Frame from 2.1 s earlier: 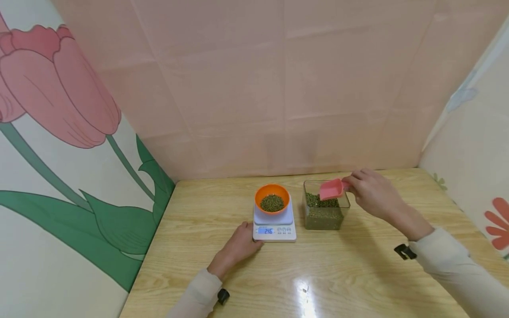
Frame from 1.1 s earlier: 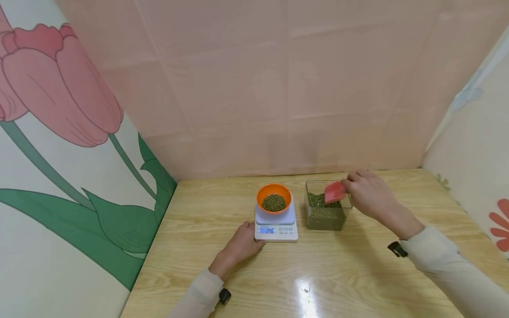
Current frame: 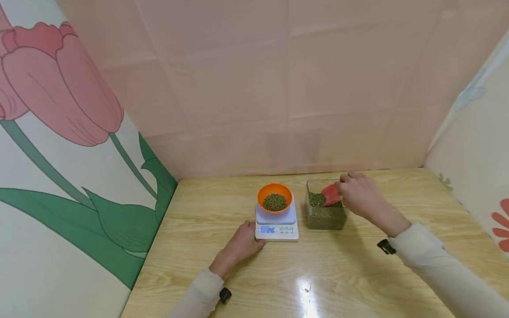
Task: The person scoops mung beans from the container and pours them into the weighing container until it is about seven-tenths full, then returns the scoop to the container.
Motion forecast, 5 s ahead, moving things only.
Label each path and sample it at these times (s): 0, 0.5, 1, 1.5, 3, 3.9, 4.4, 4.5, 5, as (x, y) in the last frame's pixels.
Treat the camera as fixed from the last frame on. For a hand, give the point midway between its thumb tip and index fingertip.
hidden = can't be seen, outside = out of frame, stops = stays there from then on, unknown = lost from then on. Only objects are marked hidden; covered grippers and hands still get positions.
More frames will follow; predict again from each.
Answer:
right hand: (351, 192) (348, 192) (346, 193) (346, 195) (337, 196) (340, 190) (342, 188) stops

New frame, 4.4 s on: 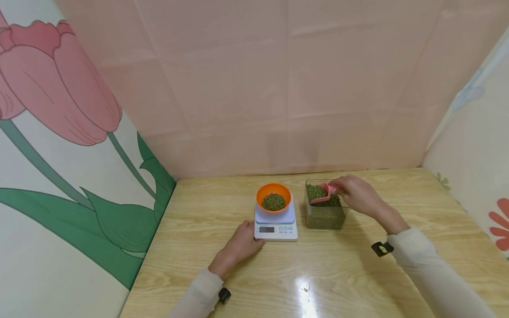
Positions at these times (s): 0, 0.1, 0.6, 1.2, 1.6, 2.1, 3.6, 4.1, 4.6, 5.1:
pink plastic scoop: (324, 193) (324, 193) (325, 190) (328, 189) (329, 188) (330, 185) (294, 187) stops
right hand: (341, 188) (341, 187) (344, 186) (350, 184) (351, 184) (351, 182) (316, 182) stops

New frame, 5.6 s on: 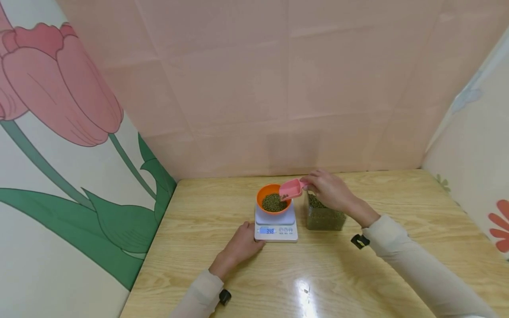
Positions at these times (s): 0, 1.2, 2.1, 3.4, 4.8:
pink plastic scoop: (293, 189) (295, 189) (316, 185) (332, 196) (323, 198)
right hand: (312, 185) (317, 184) (339, 182) (351, 192) (338, 195)

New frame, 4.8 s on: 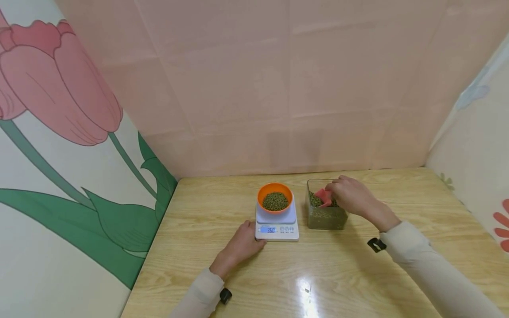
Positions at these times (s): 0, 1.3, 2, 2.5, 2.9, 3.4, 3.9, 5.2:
pink plastic scoop: (324, 197) (322, 197) (322, 197) (323, 196) (323, 196) (325, 196) (326, 194) (331, 188)
right hand: (340, 194) (336, 196) (338, 192) (340, 192) (341, 191) (344, 190) (347, 190) (355, 186)

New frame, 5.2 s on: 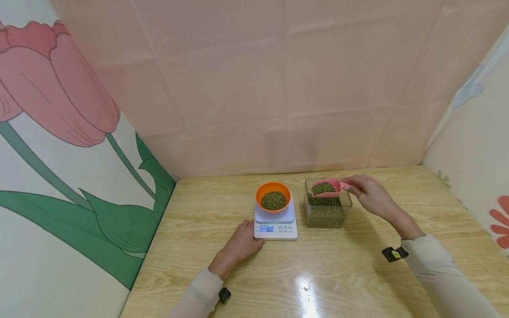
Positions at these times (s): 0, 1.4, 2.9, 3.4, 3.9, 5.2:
pink plastic scoop: (328, 187) (308, 181) (293, 185) stops
right hand: (352, 185) (331, 179) (314, 181) stops

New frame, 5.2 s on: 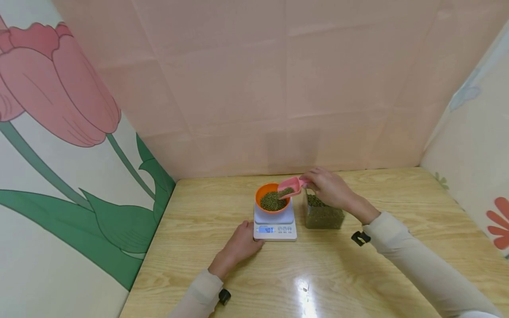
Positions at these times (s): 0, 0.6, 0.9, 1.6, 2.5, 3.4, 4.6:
pink plastic scoop: (291, 187) (291, 188) (291, 188) (296, 186) (316, 183) (334, 191) (328, 197)
right hand: (312, 183) (312, 184) (312, 184) (318, 181) (339, 180) (354, 186) (346, 195)

